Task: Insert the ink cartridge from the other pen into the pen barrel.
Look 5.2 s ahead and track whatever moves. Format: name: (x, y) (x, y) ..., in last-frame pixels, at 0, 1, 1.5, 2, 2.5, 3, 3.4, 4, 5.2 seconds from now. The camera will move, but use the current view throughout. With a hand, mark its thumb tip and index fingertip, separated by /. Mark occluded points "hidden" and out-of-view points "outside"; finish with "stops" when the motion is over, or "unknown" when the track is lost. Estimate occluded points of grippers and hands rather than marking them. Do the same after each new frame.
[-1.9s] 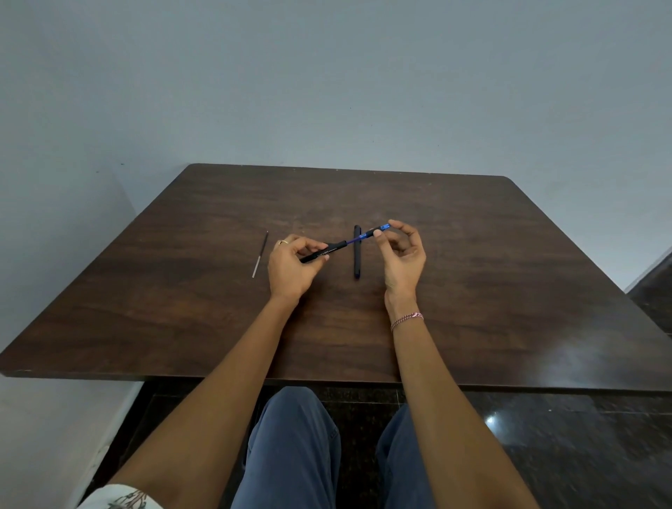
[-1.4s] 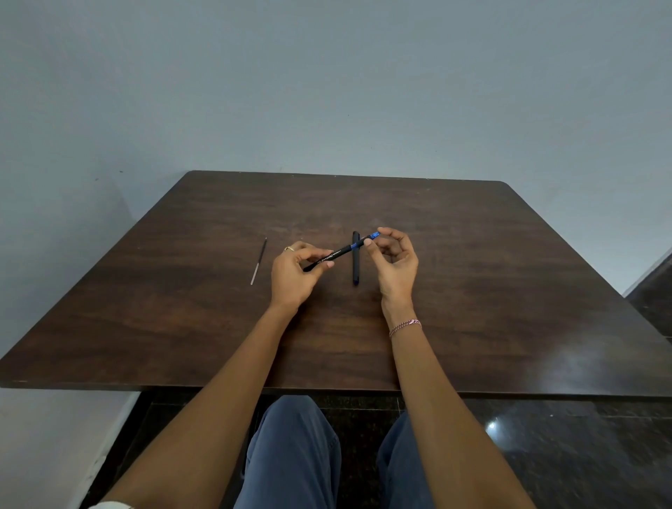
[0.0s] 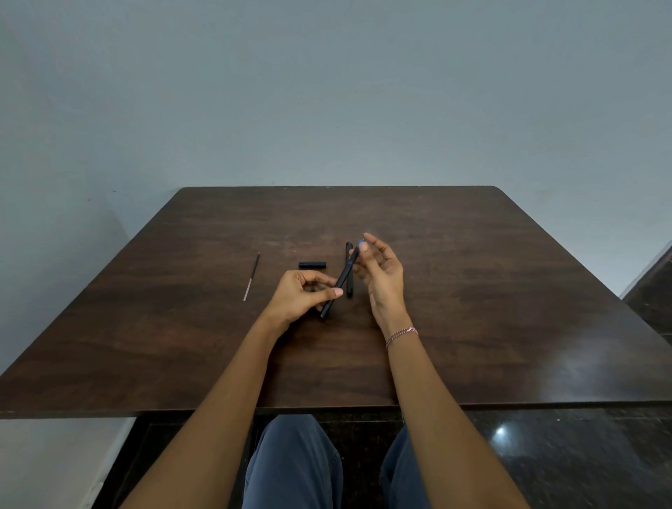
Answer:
right hand: (362, 245)/(363, 236) (356, 252)/(354, 244) (354, 256)/(347, 243) (361, 248)/(352, 245) (353, 256)/(345, 241) (349, 258)/(354, 248) (360, 250)/(347, 238) (350, 260)/(352, 248) (353, 257)/(352, 244)

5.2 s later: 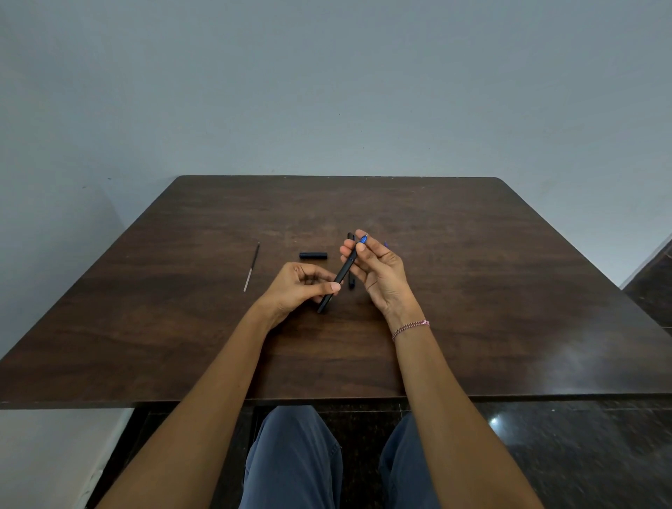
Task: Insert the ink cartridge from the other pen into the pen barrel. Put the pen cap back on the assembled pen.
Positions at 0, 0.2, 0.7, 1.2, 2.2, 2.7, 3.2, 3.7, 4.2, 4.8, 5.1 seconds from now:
black pen barrel: (335, 284) (335, 285) (334, 280) (317, 255) (312, 253) (331, 272) stops
blue pen tip with ink cartridge: (359, 247) (360, 246) (352, 238) (312, 218) (309, 218) (352, 244) (359, 248) hidden hidden hidden hidden
black pen cap with blue clip: (313, 256) (313, 256) (313, 256) (313, 256) (331, 245) (372, 237) (378, 234) (365, 238) (355, 243) stops
left hand: (338, 288)/(339, 282) (338, 287)/(340, 281) (337, 282)/(335, 274) (317, 260)/(315, 254) (315, 258)/(311, 256) (333, 281)/(330, 275) (336, 283)/(332, 274) (335, 281)/(332, 272) (332, 280)/(330, 272) stops
right hand: (355, 248)/(354, 234) (354, 248)/(356, 235) (358, 244)/(357, 227) (347, 242)/(349, 228) (342, 249)/(340, 228) (374, 235)/(387, 225) (378, 234)/(392, 223) (370, 237)/(375, 222) (364, 241)/(364, 228) (344, 247)/(358, 224) (333, 262)/(358, 228)

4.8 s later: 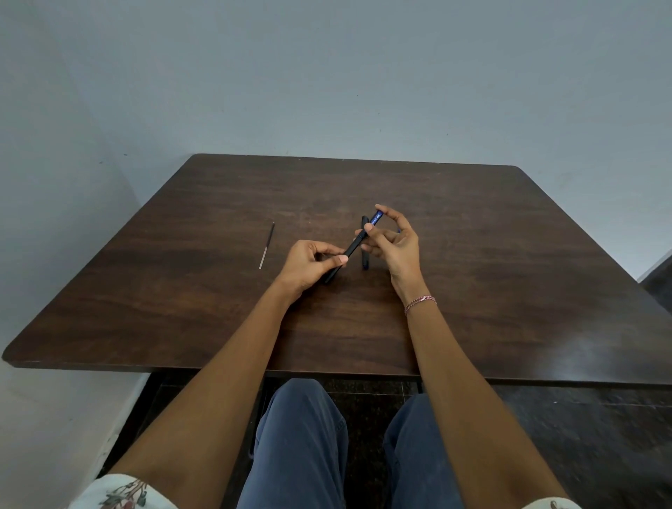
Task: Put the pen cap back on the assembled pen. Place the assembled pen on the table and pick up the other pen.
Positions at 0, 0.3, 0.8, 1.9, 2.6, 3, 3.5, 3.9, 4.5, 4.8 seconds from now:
black pen barrel: (346, 255) (345, 255) (346, 257) (368, 240) (374, 238) (441, 235) (490, 244) (483, 247) (486, 249) (493, 252)
black pen cap with blue clip: (373, 221) (370, 222) (371, 226) (392, 214) (396, 212) (445, 209) (479, 225) (470, 229) stops
left hand: (345, 260)/(344, 253) (345, 260)/(344, 253) (344, 261)/(341, 254) (349, 275)/(353, 249) (358, 274)/(356, 258) (438, 273)/(429, 256) (497, 281)/(485, 267) (494, 278)/(483, 264) (495, 275)/(482, 256) (485, 246)/(474, 217)
right hand: (361, 229)/(375, 207) (349, 243)/(374, 210) (351, 243)/(374, 216) (375, 227)/(406, 200) (380, 225)/(409, 202) (437, 219)/(447, 202) (479, 211)/(472, 229) (479, 206)/(469, 226) (480, 206)/(468, 226) (484, 201)/(474, 230)

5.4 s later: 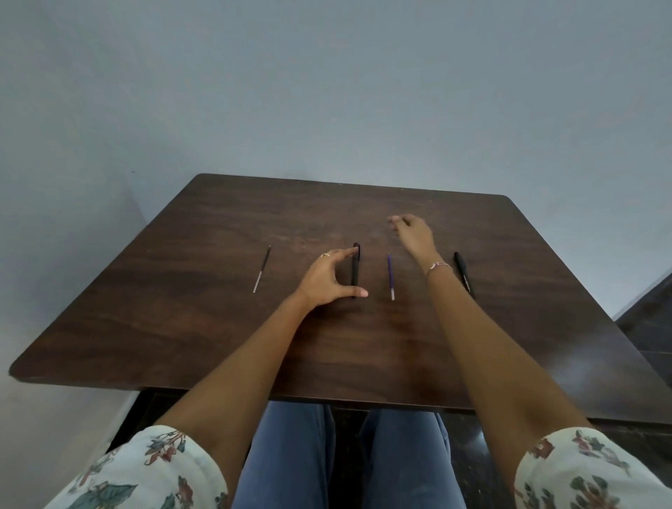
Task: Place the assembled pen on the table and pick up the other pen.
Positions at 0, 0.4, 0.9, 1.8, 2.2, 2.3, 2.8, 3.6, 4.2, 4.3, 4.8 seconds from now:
black pen with blue tip: (355, 271) (354, 272) (358, 272) (359, 266) (354, 254) (357, 254) (357, 252) (335, 261) (342, 258) stops
black pen cap with blue clip: (357, 252) (356, 253) (353, 254) (358, 245) (356, 230) (360, 228) (361, 226) (326, 236) (337, 233) (340, 232) (311, 205)
left hand: (366, 294)/(354, 248) (360, 303)/(350, 249) (369, 301)/(343, 246) (361, 297)/(353, 263) (352, 293)/(348, 256) (351, 293)/(350, 255) (346, 263)/(347, 257) (329, 239)/(337, 236) (338, 235)/(347, 233) (342, 234)/(351, 234) (318, 207)/(322, 209)
right hand: (391, 221)/(386, 224) (356, 247)/(358, 237) (356, 247)/(357, 238) (353, 246)/(356, 232) (351, 245)/(356, 240) (354, 245)/(352, 244) (353, 251)/(347, 247) (335, 262)/(330, 272) (344, 257)/(336, 272) stops

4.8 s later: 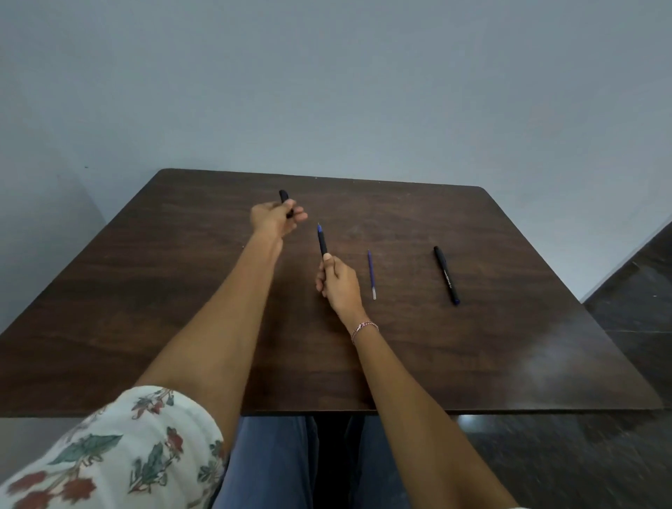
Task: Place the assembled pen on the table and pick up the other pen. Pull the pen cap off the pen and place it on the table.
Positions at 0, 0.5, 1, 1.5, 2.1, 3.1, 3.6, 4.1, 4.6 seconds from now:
black pen with blue tip: (324, 257) (328, 253) (326, 249) (316, 259) (315, 266) (309, 272) stops
black pen cap with blue clip: (286, 203) (303, 231) (302, 255) stops
left hand: (293, 204)/(298, 205) (308, 232)/(302, 234) (306, 253)/(296, 251) (298, 243)/(301, 236) (304, 248)/(302, 238) (303, 247)/(295, 239) (295, 246)/(301, 235) (293, 241)/(295, 236) (299, 246)/(301, 234)
right hand: (325, 255)/(316, 275) (331, 249)/(320, 268) (326, 250)/(319, 251) (313, 262)/(314, 257) (307, 266)/(310, 265) (298, 270)/(307, 266) stops

